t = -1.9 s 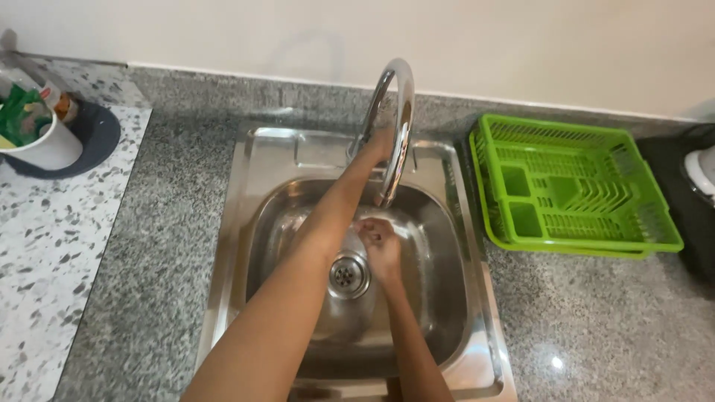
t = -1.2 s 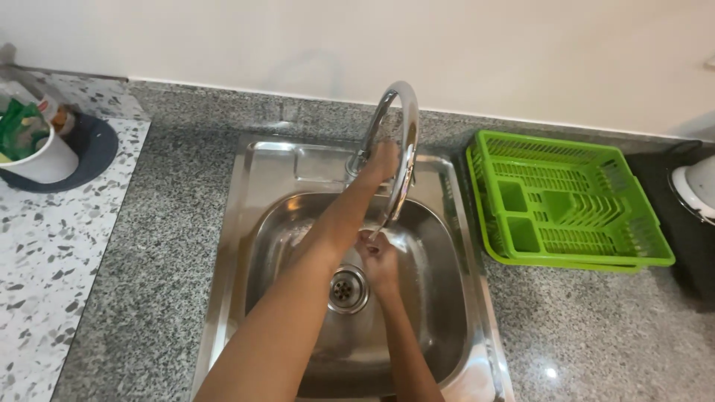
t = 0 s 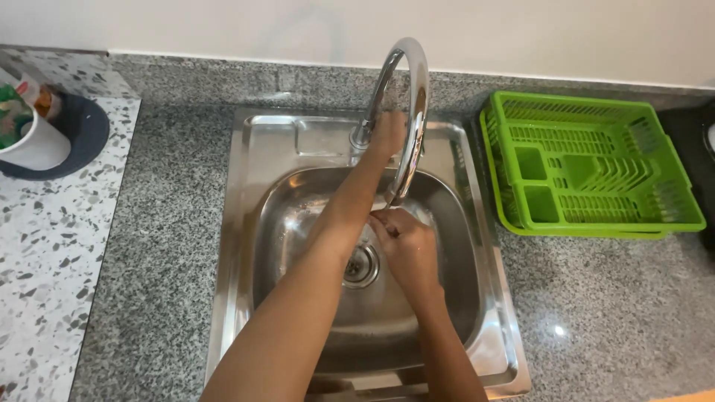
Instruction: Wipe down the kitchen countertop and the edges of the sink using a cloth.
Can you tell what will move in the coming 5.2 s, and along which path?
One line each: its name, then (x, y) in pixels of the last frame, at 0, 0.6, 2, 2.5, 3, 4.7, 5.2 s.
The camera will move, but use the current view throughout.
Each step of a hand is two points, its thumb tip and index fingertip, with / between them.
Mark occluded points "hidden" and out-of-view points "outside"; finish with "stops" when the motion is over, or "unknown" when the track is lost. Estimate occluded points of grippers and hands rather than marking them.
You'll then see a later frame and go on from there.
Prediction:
chrome faucet handle: (416, 141) (410, 141) (403, 119) stops
left hand: (405, 116)/(399, 127) (406, 117)/(399, 128) outside outside outside outside outside
right hand: (372, 219)/(374, 214) (375, 220)/(375, 214) (231, 305)/(223, 297) outside/(20, 381) outside outside/(17, 327) outside/(19, 325)

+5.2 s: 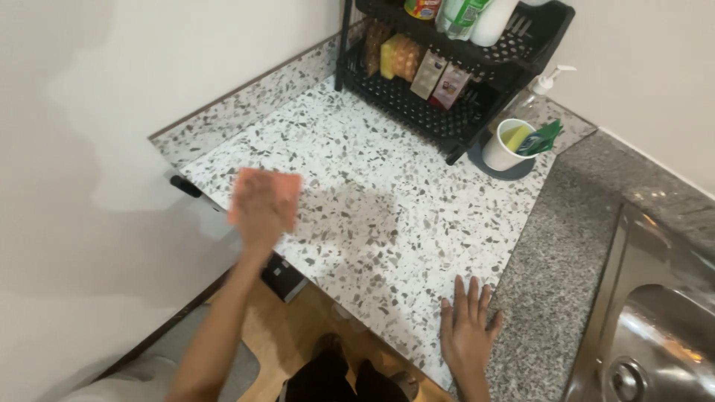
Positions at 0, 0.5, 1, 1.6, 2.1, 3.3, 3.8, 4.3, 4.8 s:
orange cloth: (266, 199) (305, 125) (393, 132) (325, 190) (420, 263) (429, 294) (537, 291) (424, 325) (473, 323)
left hand: (280, 190)/(259, 167) (328, 114)/(297, 103) (378, 107)/(388, 118) (346, 192)/(341, 190) (418, 253)/(428, 262) (355, 235)/(341, 211) (394, 200)/(384, 172) (370, 237)/(370, 211) (377, 241)/(378, 228)
right hand: (445, 301)/(459, 275) (445, 302)/(460, 280) (444, 301)/(458, 279) (446, 306)/(459, 283) (443, 295)/(441, 279) (425, 318)/(431, 282) (511, 297)/(537, 286) (467, 321)/(442, 330) (519, 321)/(520, 314)

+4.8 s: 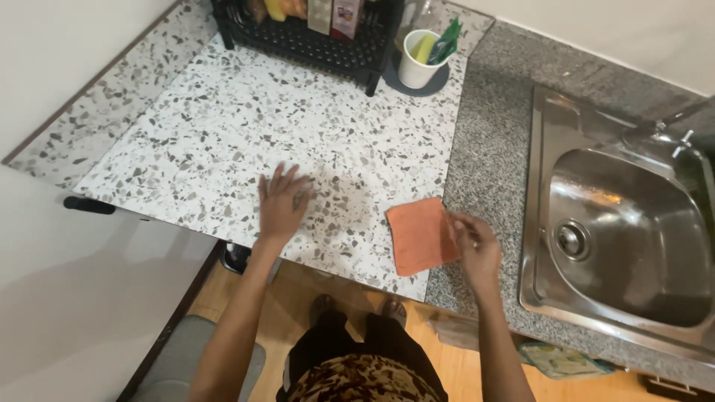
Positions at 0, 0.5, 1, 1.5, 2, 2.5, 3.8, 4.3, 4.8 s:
chrome faucet handle: (683, 144) (683, 144) (683, 144) (683, 144) (688, 145) (666, 164) (652, 164) (646, 163) (698, 157)
left hand: (314, 192)/(311, 178) (392, 225)/(393, 205) (397, 234)/(394, 208) (478, 201)/(480, 182) (671, 161)/(671, 151) (656, 160)/(662, 148) (643, 171)/(647, 159) (646, 162)/(648, 155) (570, 202)/(589, 188)
right hand: (459, 219)/(459, 213) (410, 232)/(414, 225) (476, 211)/(474, 207) (683, 256)/(678, 258) (657, 231)/(646, 231) (668, 223)/(661, 219) (685, 239)/(674, 238) (672, 261)/(657, 267) (512, 245)/(515, 231)

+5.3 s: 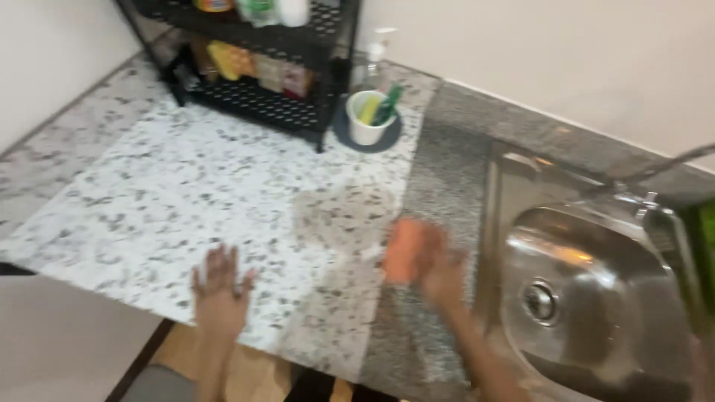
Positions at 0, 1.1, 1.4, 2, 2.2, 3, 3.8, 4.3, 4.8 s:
orange cloth: (411, 251) (423, 152) (375, 263) (410, 319) (429, 314) (446, 283) (275, 290) (277, 271) (227, 166)
left hand: (250, 279)/(232, 249) (240, 280)/(222, 254) (240, 280)/(223, 255) (247, 281)/(232, 255) (249, 281)/(234, 256) (240, 275)/(229, 251) (286, 287)/(272, 246) (296, 280)/(281, 267) (252, 160)/(237, 150)
right hand: (422, 264)/(428, 242) (413, 165)/(437, 145) (374, 288)/(384, 258) (439, 308)/(442, 300) (414, 313)/(412, 298) (424, 278)/(433, 261) (286, 274)/(285, 277) (401, 297)/(413, 271) (404, 302)/(419, 274)

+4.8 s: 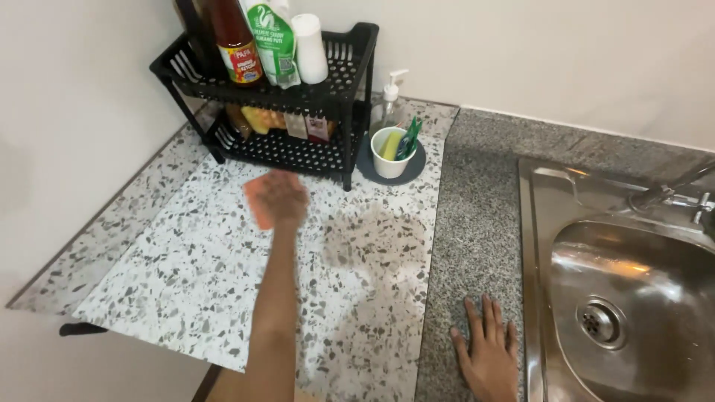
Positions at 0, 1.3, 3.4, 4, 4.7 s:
orange cloth: (271, 199) (288, 182) (322, 317) (458, 387) (489, 371)
left hand: (294, 192)/(280, 183) (312, 178)/(295, 163) (330, 322)/(339, 336) (361, 321)/(342, 289) (363, 320)/(342, 285)
right hand: (453, 329)/(467, 299) (443, 321)/(460, 296) (441, 316)/(444, 304) (460, 397)/(463, 362) (500, 385)/(471, 349)

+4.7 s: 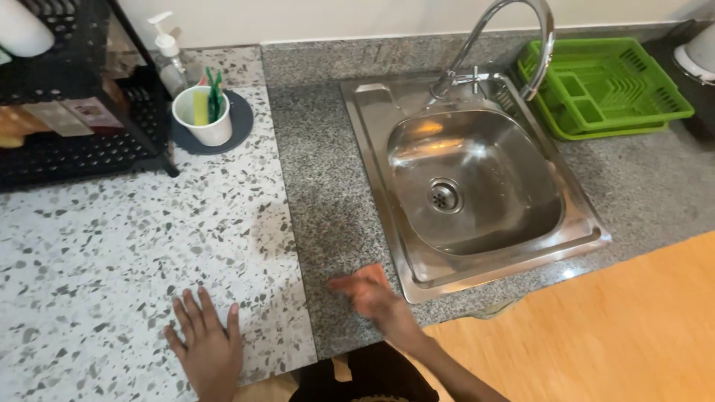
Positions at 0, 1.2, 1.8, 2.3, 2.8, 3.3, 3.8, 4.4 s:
orange cloth: (362, 284) (360, 93) (357, 94) (360, 116) (346, 116) (344, 102) (347, 92) (356, 88)
left hand: (236, 308)/(198, 288) (238, 301)/(202, 283) (240, 298)/(204, 281) (241, 297)/(205, 283) (241, 294)/(205, 280) (240, 293)/(204, 279) (240, 293)/(204, 278) (244, 290)/(209, 276)
right hand: (372, 290)/(343, 274) (350, 102)/(365, 86) (348, 105)/(361, 85) (358, 125)/(361, 102) (342, 125)/(342, 101) (337, 110)/(348, 85) (342, 101)/(347, 79) (333, 85)/(359, 74)

